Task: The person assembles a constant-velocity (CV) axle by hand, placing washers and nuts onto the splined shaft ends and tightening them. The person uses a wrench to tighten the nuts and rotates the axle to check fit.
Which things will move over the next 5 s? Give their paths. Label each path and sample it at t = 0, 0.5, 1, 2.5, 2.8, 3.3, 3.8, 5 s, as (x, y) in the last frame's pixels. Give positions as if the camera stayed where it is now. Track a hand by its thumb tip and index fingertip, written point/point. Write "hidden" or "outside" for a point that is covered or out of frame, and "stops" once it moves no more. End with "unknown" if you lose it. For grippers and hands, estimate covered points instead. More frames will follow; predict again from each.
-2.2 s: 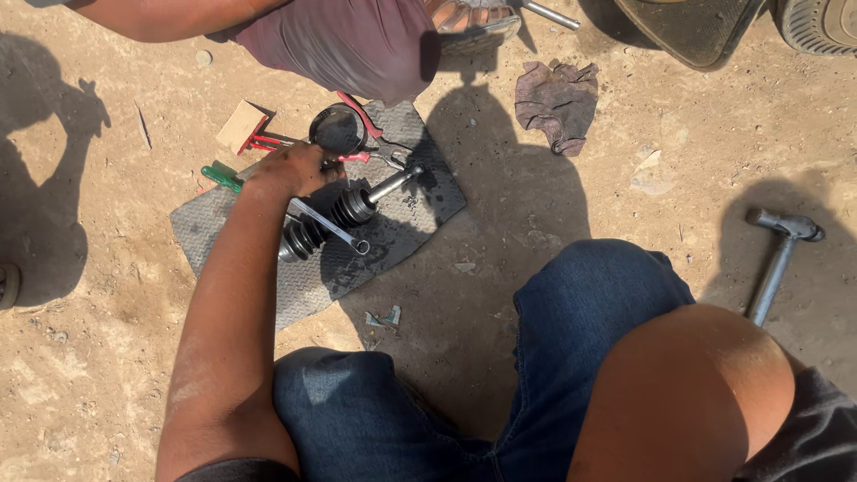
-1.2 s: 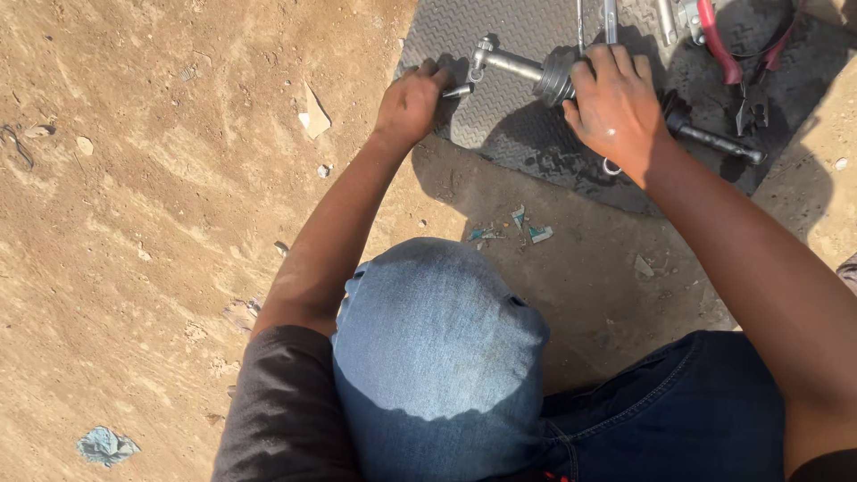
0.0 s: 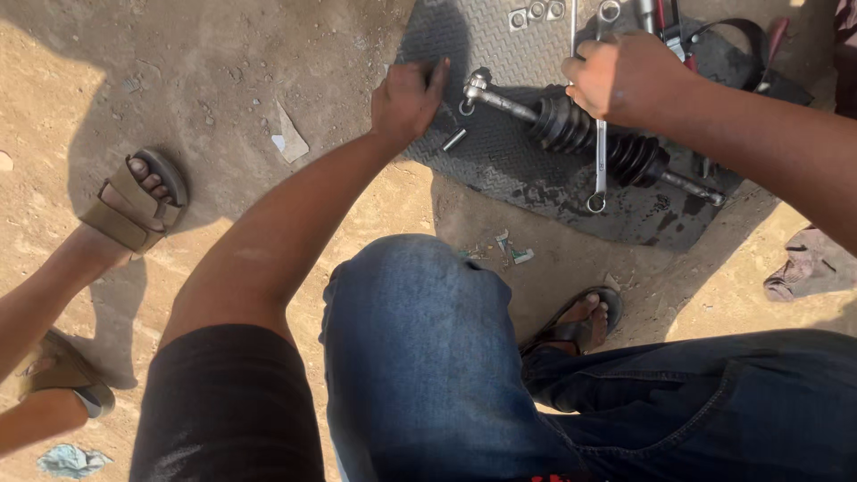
CV axle with black rubber boots: (597, 141) (586, 135) (611, 125) (613, 141) (610, 145) (605, 143) stops
square steel nut: (518, 20) (475, 57) (438, 88) hidden hidden hidden hidden hidden
right hand: (555, 91)/(568, 70) (511, 126)/(510, 87) (501, 93)/(490, 75) (488, 67)/(477, 48) (489, 75)/(472, 57) (498, 69)/(483, 52) (490, 68)/(472, 53) (480, 77)/(474, 59)

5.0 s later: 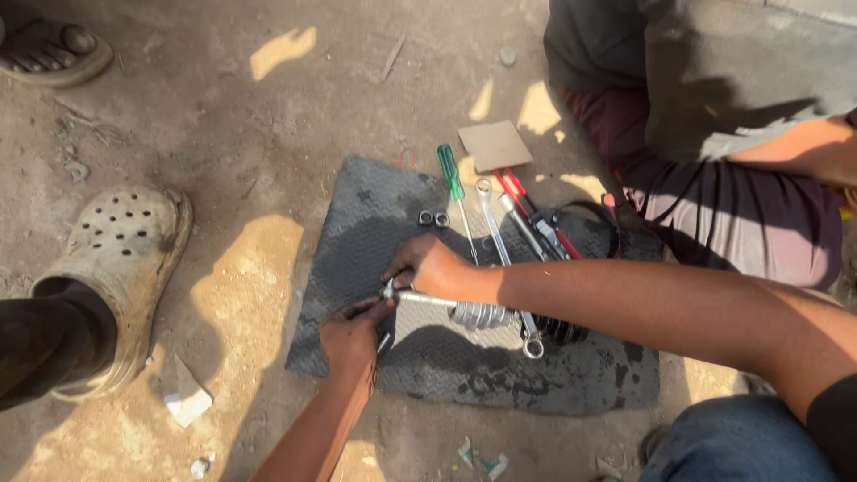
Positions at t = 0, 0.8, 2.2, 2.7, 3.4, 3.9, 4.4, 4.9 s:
square steel nut: hidden (419, 281) (394, 270) (393, 277) stops
left hand: (389, 303)/(381, 301) (387, 298)/(381, 275) (392, 288)/(391, 273) (387, 303)/(393, 273) (383, 312)/(388, 260) (390, 298)/(392, 266) (400, 313)/(394, 277) (397, 309)/(392, 279)
right hand: (392, 289)/(383, 276) (423, 265)/(401, 257) (395, 263)/(385, 259) (394, 267)/(386, 263) (399, 273)/(394, 268) (408, 281)/(402, 272) (413, 268)/(404, 266) (405, 269)/(394, 263)

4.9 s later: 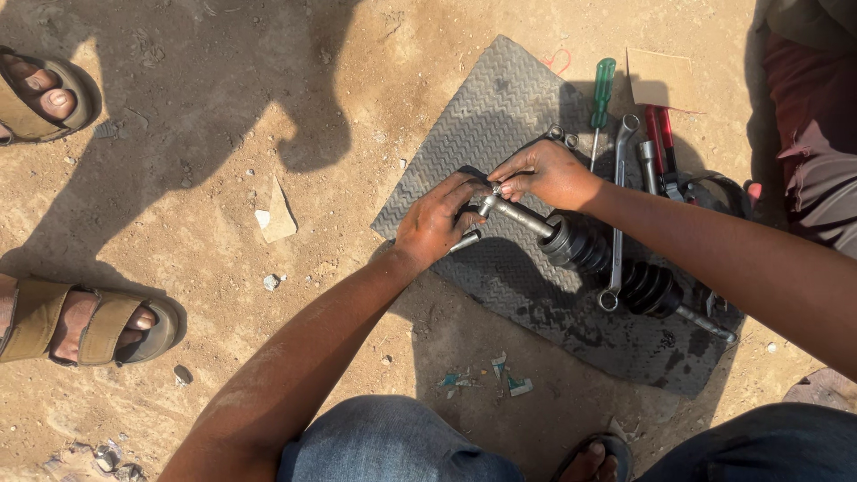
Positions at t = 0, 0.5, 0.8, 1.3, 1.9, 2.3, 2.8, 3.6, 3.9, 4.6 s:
square steel nut: hidden (474, 198) (456, 213) (454, 199) (498, 174) (525, 159) stops
square steel nut: (554, 133) (554, 133) (554, 133) (531, 138) (500, 146) (483, 150) (468, 205) (491, 198) (490, 197) (467, 171)
left hand: (480, 222)/(489, 190) (481, 223)/(480, 181) (445, 228)/(465, 194) (452, 208)/(453, 182) (533, 139)/(561, 121) (481, 165)/(487, 140) (464, 219)/(470, 192) (491, 211)/(484, 194) (494, 205)/(486, 188) (461, 184)/(466, 159)
right hand: (500, 186)/(490, 177) (506, 192)/(493, 183) (504, 193)/(492, 182) (532, 153)/(527, 149) (623, 173)/(621, 175) (534, 198)/(533, 179) (498, 211)/(483, 181) (504, 206)/(490, 172) (502, 208)/(490, 173) (501, 220)/(486, 187)

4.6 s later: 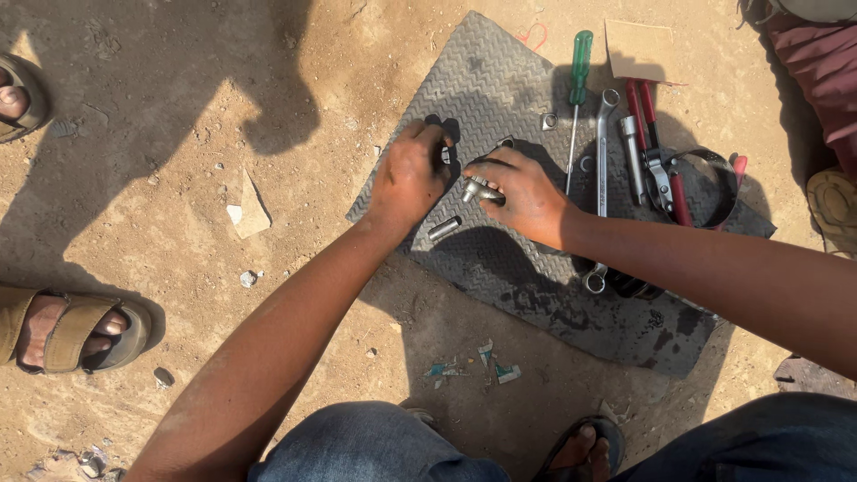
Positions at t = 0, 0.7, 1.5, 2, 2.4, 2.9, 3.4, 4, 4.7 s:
short steel pin: (445, 228) (445, 228) (445, 228) (460, 214) (460, 215) (444, 233) (489, 260) stops
square steel nut: (445, 155) (459, 156) (476, 156) stops
left hand: (442, 170)/(446, 144) (483, 155)/(506, 127) (452, 219)/(449, 176) (458, 215)/(444, 202) (457, 213)/(448, 202) (449, 187)/(444, 196) (458, 196)/(457, 189) stops
right hand: (484, 205)/(467, 171) (479, 220)/(463, 190) (477, 213)/(461, 179) (480, 207)/(462, 170) (482, 204)/(467, 170) (486, 202)/(469, 166) (484, 194)/(470, 161) (476, 191)/(469, 170) (477, 192)/(473, 175)

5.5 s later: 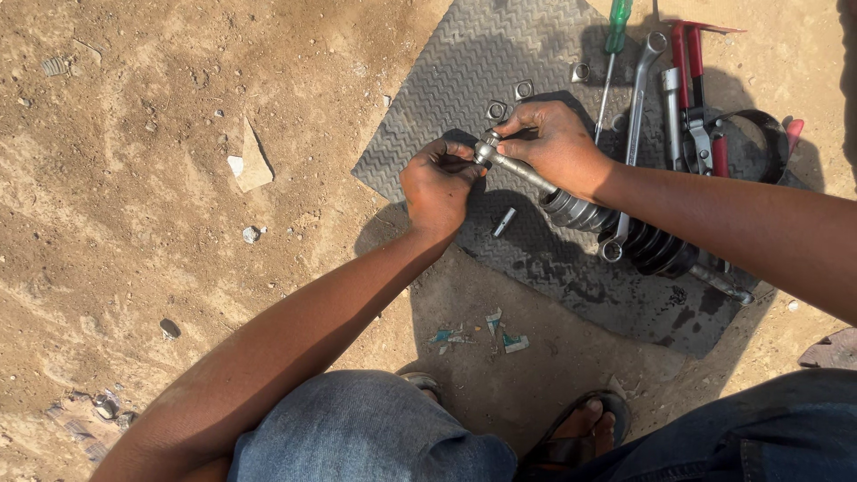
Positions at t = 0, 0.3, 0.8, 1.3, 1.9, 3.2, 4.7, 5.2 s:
square steel nut: (580, 72) (580, 72) (580, 72) (580, 72) hidden (584, 70) (497, 158) (485, 165)
left hand: (479, 165)/(469, 155) (483, 166)/(469, 160) (481, 166)/(474, 147) (480, 166)/(476, 144) (474, 167)/(470, 145) (482, 171)/(481, 146) (488, 146)/(483, 141) (483, 169)/(484, 142)
right hand: (493, 148)/(491, 136) (494, 151)/(492, 141) (498, 158)/(496, 138) (502, 150)/(496, 135) (515, 96)/(505, 67) (579, 63)/(565, 41) (500, 174)/(489, 148) (495, 186)/(477, 156)

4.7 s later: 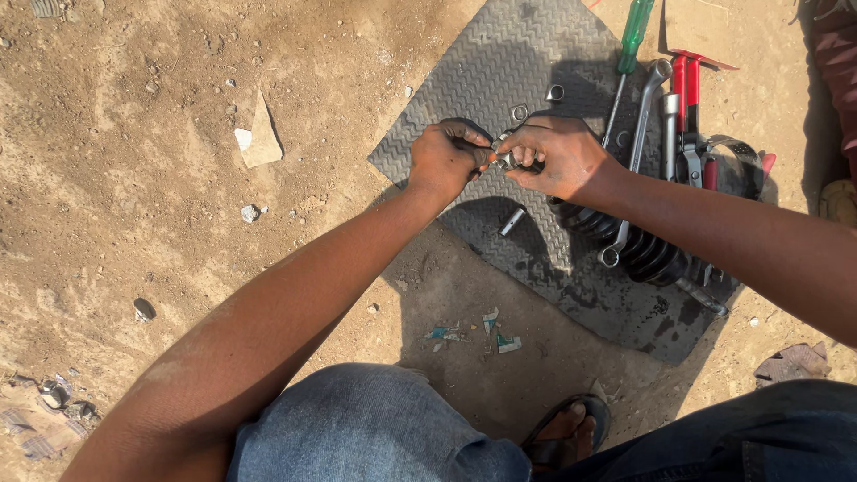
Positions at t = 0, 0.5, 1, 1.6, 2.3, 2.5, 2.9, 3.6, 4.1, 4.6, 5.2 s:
square steel nut: (556, 94) (556, 94) (556, 94) (556, 94) (556, 94) (556, 94) (556, 94) (549, 97) (480, 163) (492, 165) (499, 164)
square steel nut: (503, 161) (492, 166) (487, 165) (481, 163) (476, 166) (476, 166) (470, 164) hidden hidden hidden hidden
left hand: (495, 149)/(490, 144) (488, 171)/(491, 145) (490, 159)/(488, 146) (470, 154)/(480, 143) (468, 166)/(478, 150) (467, 167)/(479, 151) (464, 160)/(475, 147) (517, 111)/(548, 88) (464, 188)/(463, 159) (481, 183)/(477, 165) (490, 176)/(485, 141)
right hand: (505, 177)/(497, 151) (498, 188)/(485, 157) (500, 177)/(485, 138) (503, 163)/(490, 130) (498, 169)/(510, 148) (499, 168)/(511, 151) (501, 170)/(511, 152) (498, 177)/(509, 163) (503, 171)/(510, 153) (503, 171)/(509, 150) (509, 180)/(505, 142)

